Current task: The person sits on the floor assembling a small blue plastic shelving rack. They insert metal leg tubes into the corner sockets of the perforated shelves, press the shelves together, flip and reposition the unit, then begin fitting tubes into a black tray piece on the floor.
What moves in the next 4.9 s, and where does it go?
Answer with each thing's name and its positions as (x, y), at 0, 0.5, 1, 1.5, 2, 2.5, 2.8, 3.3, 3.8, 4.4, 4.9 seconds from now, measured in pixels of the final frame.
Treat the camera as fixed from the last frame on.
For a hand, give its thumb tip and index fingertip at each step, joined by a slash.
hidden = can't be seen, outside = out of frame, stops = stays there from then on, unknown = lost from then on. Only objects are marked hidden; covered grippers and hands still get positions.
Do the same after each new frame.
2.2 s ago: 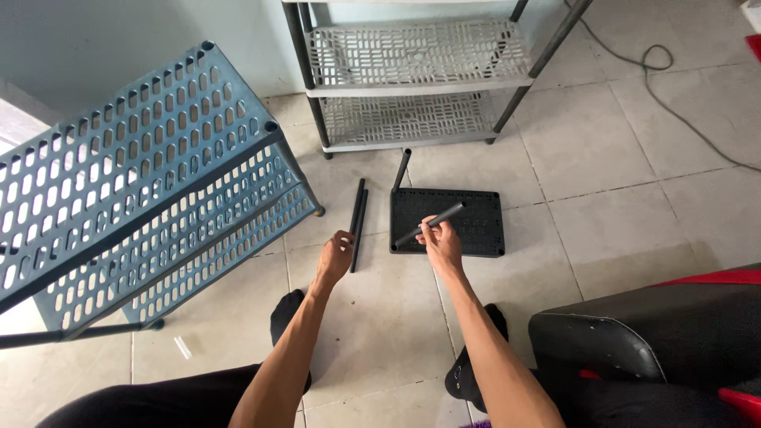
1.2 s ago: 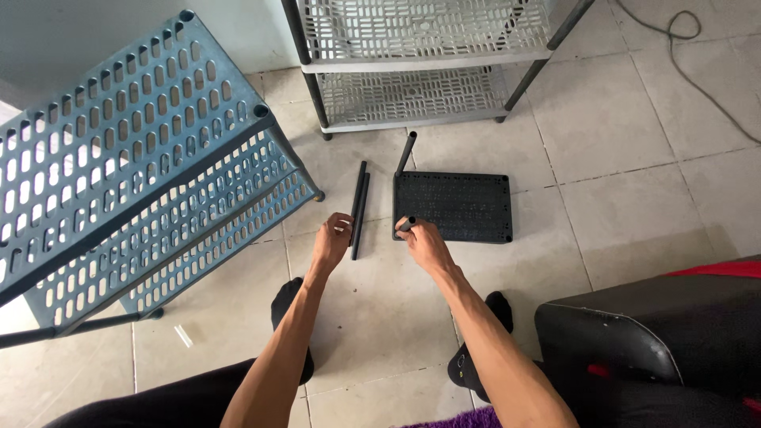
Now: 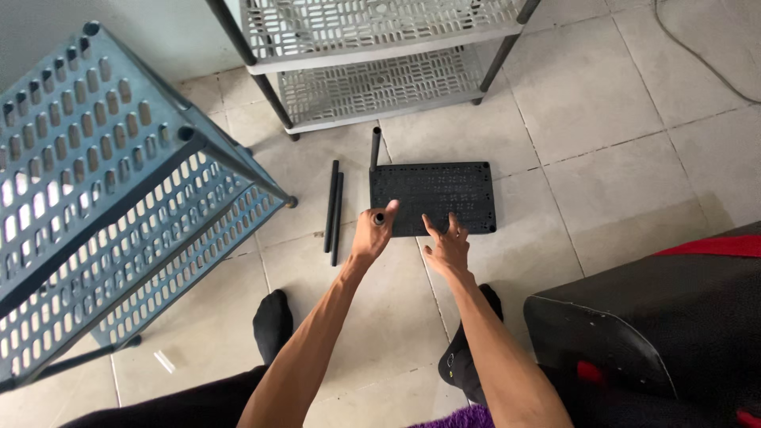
black plastic tray: (433, 199) (430, 198) (432, 198) (432, 199) (430, 197) (431, 192) (431, 191) (431, 191) (431, 191) (430, 198) (418, 203)
dark metal leg tube: (378, 221) (379, 224) (375, 216) (375, 218) (370, 212) (370, 212) (370, 212) (370, 212) (372, 214) (373, 216) (351, 208)
dark metal leg tube: (331, 206) (331, 206) (331, 206) (331, 206) (331, 206) (329, 205) (332, 209) (329, 183) (436, 190) (512, 214) (491, 227)
left hand: (396, 202)/(379, 228) (388, 200)/(382, 231) (390, 196)/(376, 226) (386, 194)/(377, 226) (345, 240)/(337, 225) (338, 261)/(333, 246) (344, 262)/(337, 251) (337, 233)/(331, 220) (382, 215)/(383, 197) (388, 218)/(381, 199) (356, 211)/(356, 208)
right hand: (425, 249)/(425, 216) (423, 252)/(423, 218) (421, 253)/(423, 216) (421, 252)/(423, 215) (420, 250)/(421, 213) (420, 244)/(424, 210) (428, 243)/(432, 214) (445, 221)/(445, 203) (446, 192)/(438, 169) (492, 196)/(481, 195) (471, 213)/(464, 210)

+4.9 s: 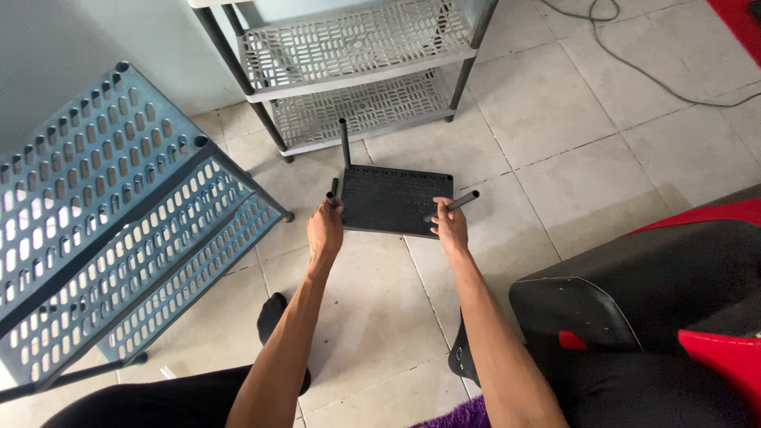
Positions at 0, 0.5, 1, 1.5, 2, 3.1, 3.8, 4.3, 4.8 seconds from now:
black plastic tray: (396, 202) (378, 203) (380, 198) (378, 195) (376, 183) stops
dark metal leg tube: (334, 206) (313, 211) (311, 196) stops
dark metal leg tube: (453, 206) (435, 208) (445, 202) (452, 195) (446, 183) (442, 177) (441, 173) (446, 163) (450, 162)
left hand: (338, 207)/(338, 205) (317, 211)/(315, 210) (356, 231)/(359, 227) (388, 242)/(388, 218) (382, 239)/(382, 208) stops
right hand: (440, 202)/(435, 202) (425, 207)/(419, 208) (433, 203)/(429, 207) (438, 202)/(435, 209) (431, 194)/(430, 200) (429, 193)/(428, 197) (426, 186)/(429, 188) (436, 160)/(441, 188) (438, 159)/(439, 185)

